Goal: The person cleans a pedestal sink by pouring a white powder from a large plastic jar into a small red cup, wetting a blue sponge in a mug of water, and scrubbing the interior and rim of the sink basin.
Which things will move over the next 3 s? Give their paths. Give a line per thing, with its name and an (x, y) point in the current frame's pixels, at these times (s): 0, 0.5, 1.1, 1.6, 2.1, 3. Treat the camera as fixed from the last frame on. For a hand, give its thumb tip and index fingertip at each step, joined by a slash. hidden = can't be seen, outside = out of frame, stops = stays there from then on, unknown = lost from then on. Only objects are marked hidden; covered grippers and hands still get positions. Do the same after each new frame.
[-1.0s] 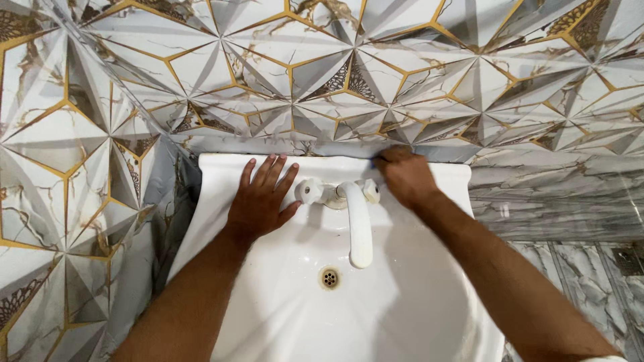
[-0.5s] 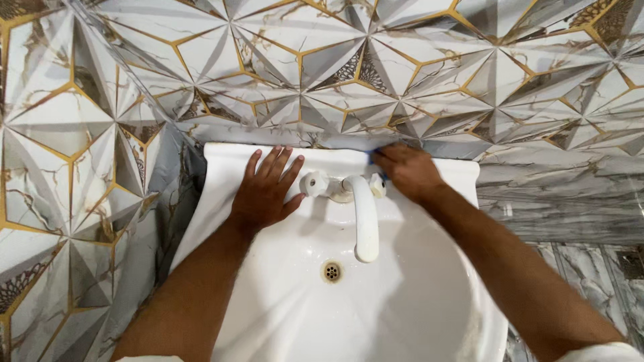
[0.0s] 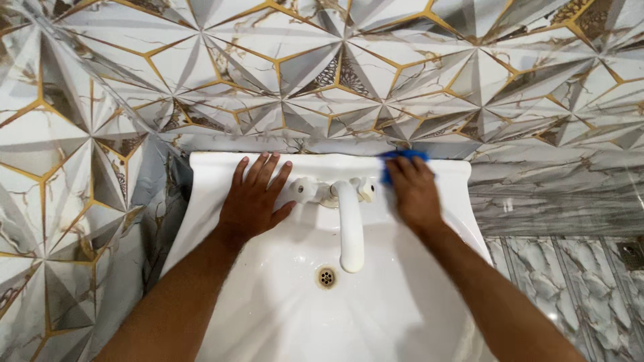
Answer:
blue sponge: (401, 163) (455, 169) (463, 176) (470, 181) (323, 173) (345, 175)
left hand: (293, 202)/(288, 164) (291, 200)/(288, 161) (296, 200)/(295, 162) (296, 198)/(293, 161) (298, 211)/(291, 174) (337, 181)/(345, 173)
right hand: (395, 183)/(389, 160) (444, 180)/(445, 161) (448, 182)/(450, 167) (466, 181)/(467, 166) (331, 177)/(332, 164) (364, 147)/(345, 145)

